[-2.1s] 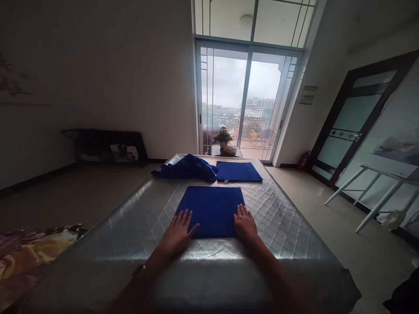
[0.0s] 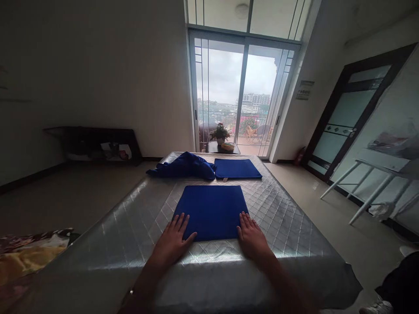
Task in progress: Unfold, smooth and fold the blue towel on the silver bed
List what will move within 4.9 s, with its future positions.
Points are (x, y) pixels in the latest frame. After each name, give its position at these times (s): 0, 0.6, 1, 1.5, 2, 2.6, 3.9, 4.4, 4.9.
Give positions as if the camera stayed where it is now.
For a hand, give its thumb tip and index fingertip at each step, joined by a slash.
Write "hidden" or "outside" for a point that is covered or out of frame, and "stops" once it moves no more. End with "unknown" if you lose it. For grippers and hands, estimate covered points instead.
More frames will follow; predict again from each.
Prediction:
left hand: (196, 233)/(188, 216) (196, 234)/(189, 217) (196, 230)/(189, 215) (237, 205)/(233, 197) (198, 210)/(189, 200) (198, 211)/(187, 201) (198, 205)/(188, 198) (238, 193)/(234, 189) (201, 192)/(195, 187)
right hand: (239, 227)/(240, 215) (234, 206)/(238, 198) (234, 207)/(238, 198) (236, 208)/(237, 199) (236, 207)/(238, 199) (236, 208)/(238, 199) (232, 192)/(236, 186) stops

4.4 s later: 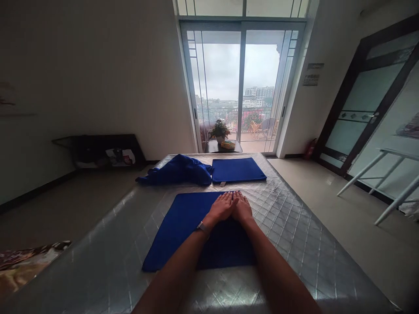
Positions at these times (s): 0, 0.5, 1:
left hand: (237, 200)/(233, 194) (193, 201)/(188, 194) (194, 200)/(187, 193)

